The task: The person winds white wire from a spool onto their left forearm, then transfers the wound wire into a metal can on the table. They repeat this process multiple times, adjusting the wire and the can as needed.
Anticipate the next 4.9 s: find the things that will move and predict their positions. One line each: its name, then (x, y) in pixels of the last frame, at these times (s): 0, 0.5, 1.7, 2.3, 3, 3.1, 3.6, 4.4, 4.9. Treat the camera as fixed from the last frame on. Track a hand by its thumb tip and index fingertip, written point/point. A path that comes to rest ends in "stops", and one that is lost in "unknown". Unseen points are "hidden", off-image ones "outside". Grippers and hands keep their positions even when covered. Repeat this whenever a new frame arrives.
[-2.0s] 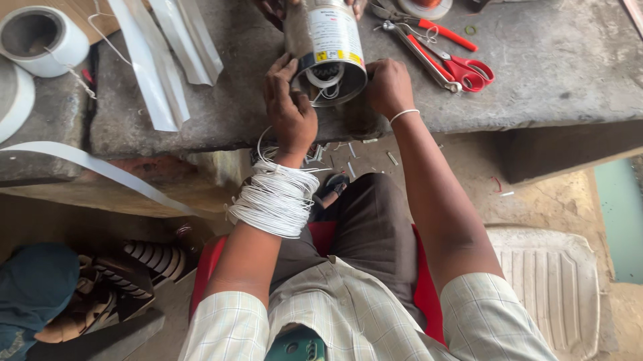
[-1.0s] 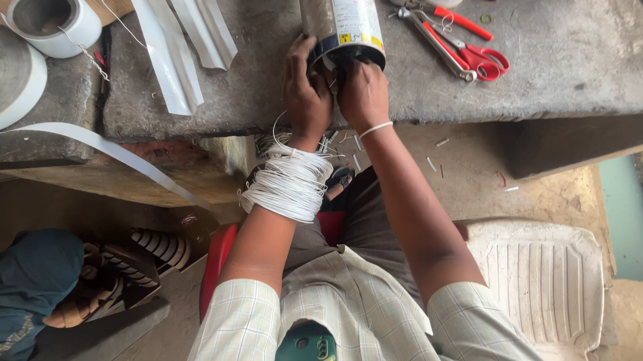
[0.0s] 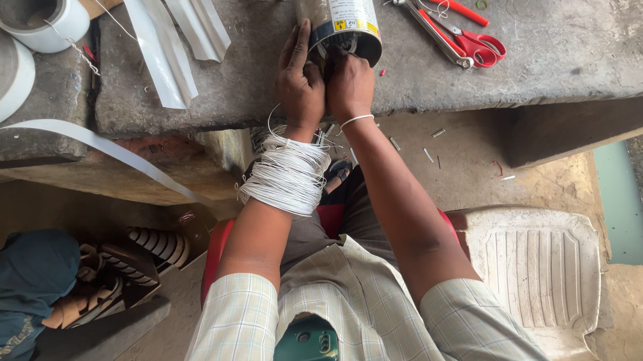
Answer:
coil of white wire: (287, 174) (287, 172) (285, 189) (280, 161) (276, 171) (278, 181) (282, 171) (289, 192) (290, 178)
left hand: (304, 63)/(305, 22) (304, 62)/(306, 22) (335, 86)/(336, 64) (334, 62)/(333, 64) (334, 64)/(337, 58) (332, 62)/(333, 38) (318, 59)/(321, 16) (341, 83)/(339, 62) (343, 86)/(336, 73)
right hand: (328, 62)/(328, 60) (326, 64)/(327, 54) (354, 79)/(353, 55) (354, 67)/(341, 42) (361, 65)/(362, 33) (361, 61)/(388, 9) (341, 61)/(355, 2) (355, 61)/(375, 21) (352, 83)/(347, 64)

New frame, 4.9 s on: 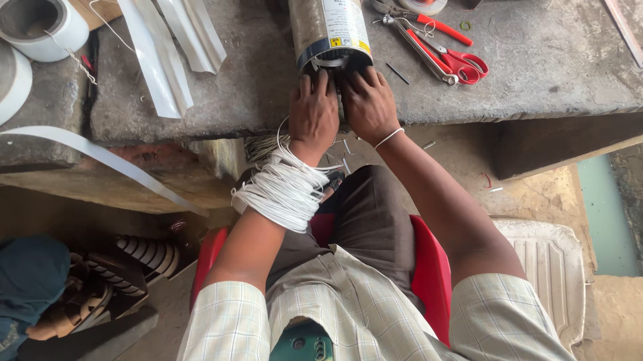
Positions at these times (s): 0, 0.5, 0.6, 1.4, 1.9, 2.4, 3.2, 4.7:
coil of white wire: (282, 188) (257, 172) (256, 170) (261, 159) (271, 176) (289, 160) (288, 192) (278, 154)
left hand: (335, 98)/(329, 86) (326, 96)/(323, 88) (324, 94)/(323, 83) (322, 79)/(322, 73) (327, 80)/(327, 70) (321, 66)/(287, 48) (314, 86)/(308, 75) (329, 77)/(324, 84)
right hand: (344, 96)/(339, 78) (349, 94)/(344, 86) (351, 95)/(345, 86) (344, 85)/(343, 80) (353, 85)/(366, 64) (338, 66)/(356, 60) (337, 92)/(336, 68) (345, 75)/(340, 62)

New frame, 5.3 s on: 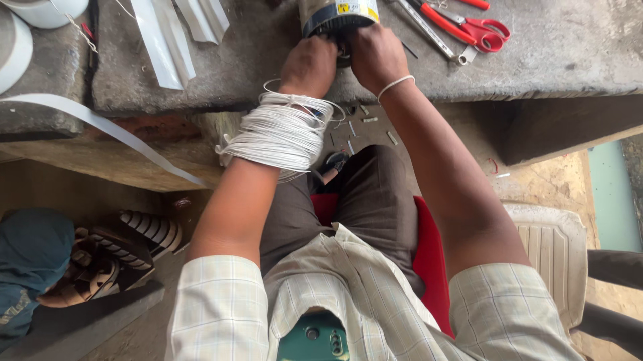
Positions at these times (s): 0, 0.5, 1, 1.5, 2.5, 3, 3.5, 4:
coil of white wire: (280, 133) (281, 141) (303, 135) (311, 135) (292, 155) (310, 138) (303, 140) (304, 143)
left hand: (333, 50)/(332, 55) (333, 54)/(331, 48) (330, 40)/(299, 50) (328, 37)/(301, 47) (325, 46)/(301, 31) (346, 43)/(343, 46) (340, 47)/(343, 48) (339, 51)/(343, 50)
right hand: (357, 47)/(355, 49) (358, 53)/(358, 40) (346, 40)/(365, 45) (344, 39)/(366, 43) (357, 48)/(371, 28) (356, 58)/(366, 38) (356, 50)/(367, 34) (364, 57)/(373, 29)

